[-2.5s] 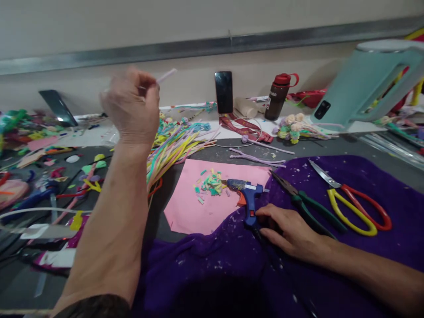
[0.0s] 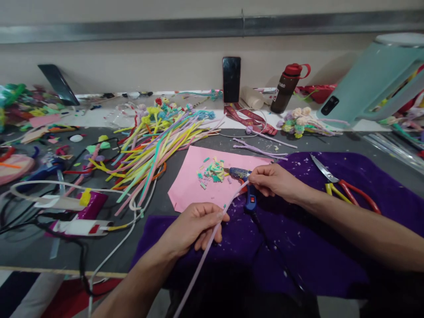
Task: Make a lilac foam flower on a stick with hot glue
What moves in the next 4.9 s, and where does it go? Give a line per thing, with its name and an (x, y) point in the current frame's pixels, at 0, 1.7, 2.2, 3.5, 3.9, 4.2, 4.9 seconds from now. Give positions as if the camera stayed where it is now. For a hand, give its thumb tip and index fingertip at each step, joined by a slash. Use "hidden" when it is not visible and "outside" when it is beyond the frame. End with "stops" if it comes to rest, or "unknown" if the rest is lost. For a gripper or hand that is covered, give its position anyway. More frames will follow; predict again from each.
lilac pipe cleaner: (211, 243) (186, 271) (178, 269) (178, 273) (183, 276) (185, 275) (188, 271)
scissors with red and yellow handles: (338, 186) (336, 188) (254, 214) (231, 216) (232, 204) (235, 204) (238, 204)
left hand: (226, 215)/(229, 222) (196, 205)/(201, 208) (186, 213)/(197, 202) (193, 216)/(201, 216) (201, 213)/(203, 221) (205, 213)/(204, 223) (210, 215)/(212, 222)
right hand: (249, 179)/(255, 186) (308, 211)/(309, 172) (242, 234)/(231, 195) (214, 232)/(218, 226) (216, 216)/(228, 216) (219, 214)/(230, 216) (222, 213)/(233, 216)

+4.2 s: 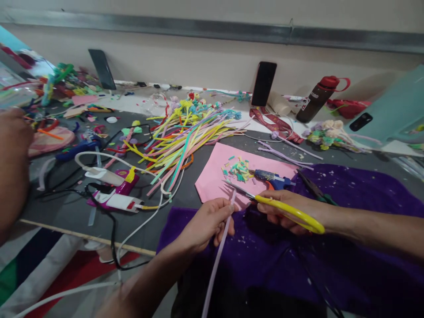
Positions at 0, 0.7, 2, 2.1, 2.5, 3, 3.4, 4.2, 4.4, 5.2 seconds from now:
lilac pipe cleaner: (218, 258) (220, 256) (216, 258) (220, 256) (209, 255) (212, 259) (216, 258) (220, 255) stops
scissors with red and yellow handles: (265, 201) (268, 201) (269, 209) (269, 206) (284, 220) (272, 218) (280, 206) (273, 215) (271, 212) (276, 226)
left hand: (237, 205)/(234, 214) (241, 207)/(240, 214) (245, 211)/(243, 217) (245, 212)/(243, 217) (237, 204)/(243, 203) (241, 211)/(245, 212) (239, 208)/(243, 213) (241, 207)/(244, 212) (241, 209)/(243, 216) (241, 209)/(247, 213)
right hand: (254, 207)/(260, 211) (257, 206)/(263, 212) (258, 214)/(260, 214) (258, 212)/(262, 213) (279, 234)/(274, 225) (262, 230)/(264, 223) (271, 212)/(276, 218) (266, 225)/(264, 219) (264, 221)/(265, 218) (269, 240)/(265, 229)

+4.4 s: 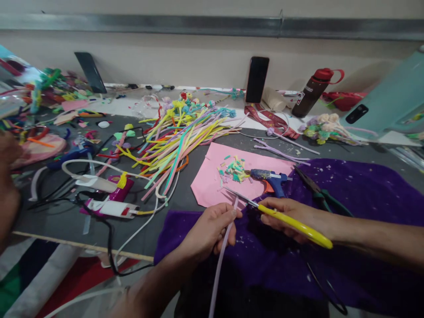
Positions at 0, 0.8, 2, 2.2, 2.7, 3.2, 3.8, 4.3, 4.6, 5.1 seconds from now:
lilac pipe cleaner: (221, 259) (219, 259) (221, 261) (221, 255) (222, 250) (224, 255) (224, 245) (230, 233) stops
scissors with red and yellow handles: (268, 211) (273, 226) (274, 229) (273, 219) (278, 204) (271, 227) (282, 219) (274, 217) (272, 212) (279, 212)
right hand: (260, 222)/(262, 218) (266, 242)/(262, 230) (267, 248)/(263, 233) (262, 230)/(261, 223) (270, 212)/(274, 218) (260, 238)/(259, 230) (275, 230)/(273, 228) (264, 227)/(263, 220) (261, 221)/(267, 219) (271, 222)/(274, 221)

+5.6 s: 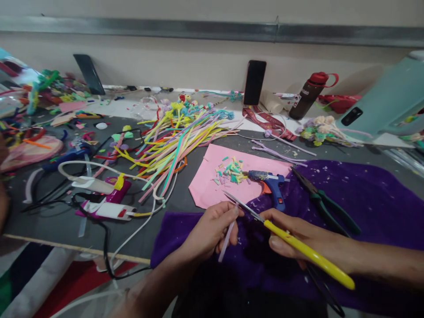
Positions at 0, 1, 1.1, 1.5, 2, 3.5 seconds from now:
lilac pipe cleaner: (229, 233) (228, 229) (229, 229) (233, 221) (231, 222) hidden
scissors with red and yellow handles: (274, 229) (277, 233) (275, 234) (271, 221) (283, 230) (272, 228)
right hand: (270, 247)/(266, 236) (276, 253)/(267, 238) (272, 256)/(262, 239) (262, 235)/(260, 225) (277, 244)/(272, 237) (261, 243)/(264, 233)

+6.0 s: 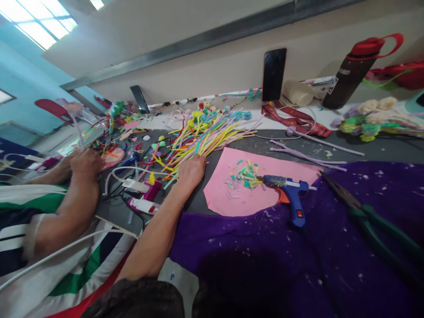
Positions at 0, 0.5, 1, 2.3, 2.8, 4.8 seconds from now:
lilac flower on a stick: (321, 141) (321, 141) (321, 141) (321, 141) (308, 133) (395, 115)
left hand: (206, 163)/(205, 163) (226, 170)/(227, 166) (225, 171)/(223, 175) (223, 186)/(227, 197) (235, 193)/(236, 201) unknown

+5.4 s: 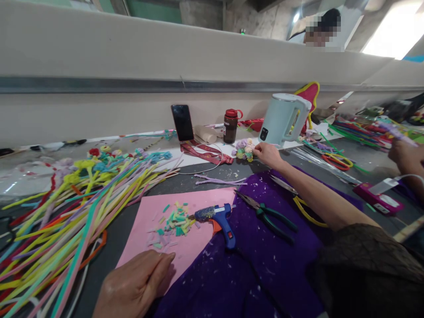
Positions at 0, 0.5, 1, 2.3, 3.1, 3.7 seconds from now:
lilac flower on a stick: (256, 152) (256, 153) (257, 152) (262, 158) stops
left hand: (174, 263)/(165, 276) (173, 265)/(167, 272) (172, 264)/(168, 270) (150, 259)/(159, 238) (167, 254)/(173, 244) (166, 250)/(167, 249)
right hand: (254, 151)/(255, 152) (255, 153)/(257, 154) (258, 151)/(259, 153) (237, 216)/(233, 208) (244, 225)/(239, 220) (224, 236)/(224, 208)

